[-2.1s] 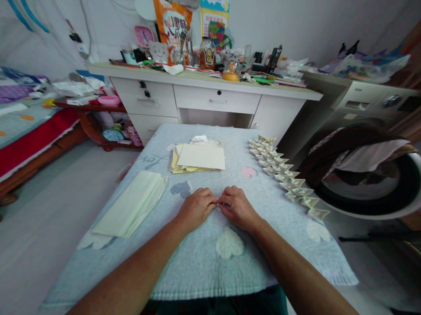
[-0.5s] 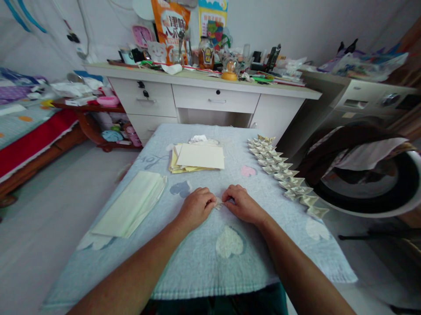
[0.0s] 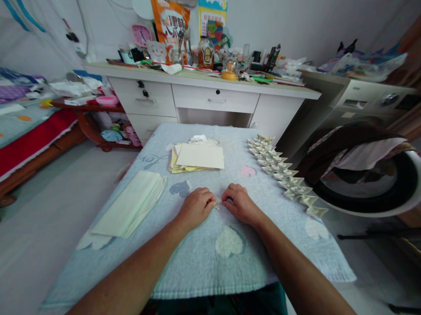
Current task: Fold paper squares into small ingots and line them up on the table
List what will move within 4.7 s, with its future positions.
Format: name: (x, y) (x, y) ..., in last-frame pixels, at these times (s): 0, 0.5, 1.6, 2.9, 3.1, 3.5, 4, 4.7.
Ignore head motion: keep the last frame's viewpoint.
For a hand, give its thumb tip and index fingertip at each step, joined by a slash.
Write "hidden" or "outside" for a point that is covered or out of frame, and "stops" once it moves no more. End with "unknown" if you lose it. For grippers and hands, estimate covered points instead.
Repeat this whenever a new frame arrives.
right hand: (225, 203)/(223, 204) (226, 201)/(223, 204) (217, 203)/(217, 203) (217, 201)/(217, 204) stops

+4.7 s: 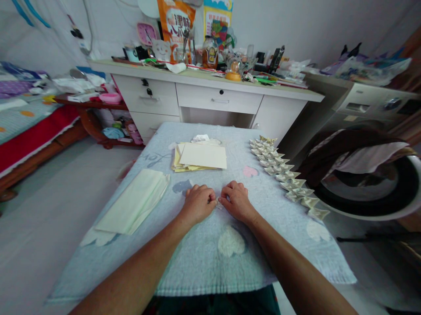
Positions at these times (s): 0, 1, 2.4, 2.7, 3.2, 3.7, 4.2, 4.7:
left hand: (215, 201)/(213, 202) (216, 201)/(215, 199) (219, 197)/(222, 195) (220, 197)/(221, 197) (222, 204)/(224, 194) (221, 197)/(217, 203) (221, 197)/(217, 202) (221, 195)/(218, 196)

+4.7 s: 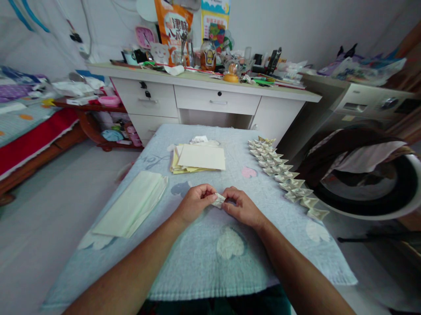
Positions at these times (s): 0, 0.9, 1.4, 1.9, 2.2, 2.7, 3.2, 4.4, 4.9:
left hand: (219, 196)/(216, 198) (219, 198)/(218, 197) (217, 196)/(215, 194) (218, 200)/(218, 199) (218, 200)/(219, 201) (218, 198)/(219, 189) (218, 198)/(220, 195) (220, 200)/(218, 200) (220, 198)/(216, 197)
right hand: (219, 205)/(220, 206) (222, 196)/(225, 207) (223, 199)/(224, 197) (223, 199)/(223, 201) (224, 198)/(223, 200) (222, 200)/(222, 200) (221, 198)/(221, 202) (221, 200)/(224, 206) (218, 201)/(223, 205)

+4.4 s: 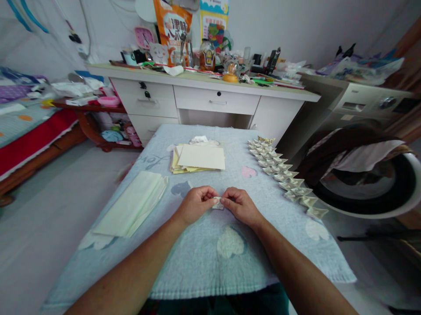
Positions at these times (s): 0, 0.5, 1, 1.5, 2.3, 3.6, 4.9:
left hand: (220, 200)/(218, 200) (220, 198)/(216, 197) (218, 196)/(217, 198) (218, 197)/(217, 198) (212, 201)/(216, 202) (217, 206)/(217, 208) (215, 206)/(213, 209)

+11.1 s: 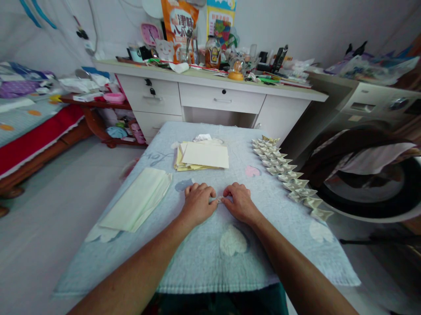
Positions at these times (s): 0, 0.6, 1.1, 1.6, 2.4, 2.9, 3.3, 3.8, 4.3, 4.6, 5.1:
left hand: (216, 201)/(214, 199) (220, 203)/(220, 202) (222, 201)/(223, 198) (221, 199)/(221, 202) (223, 201)/(223, 200) (221, 195)/(220, 199) (222, 196)/(221, 199) (222, 195)/(220, 199) (223, 197)/(221, 201) stops
right hand: (222, 199)/(224, 197) (226, 203)/(223, 196) (224, 199)/(225, 200) (224, 206)/(224, 199) (226, 198)/(225, 204) (224, 198)/(225, 204) (224, 197)/(227, 203) (221, 202)/(224, 205) (222, 200)/(226, 208) (220, 200)/(225, 208) (218, 204)/(221, 207)

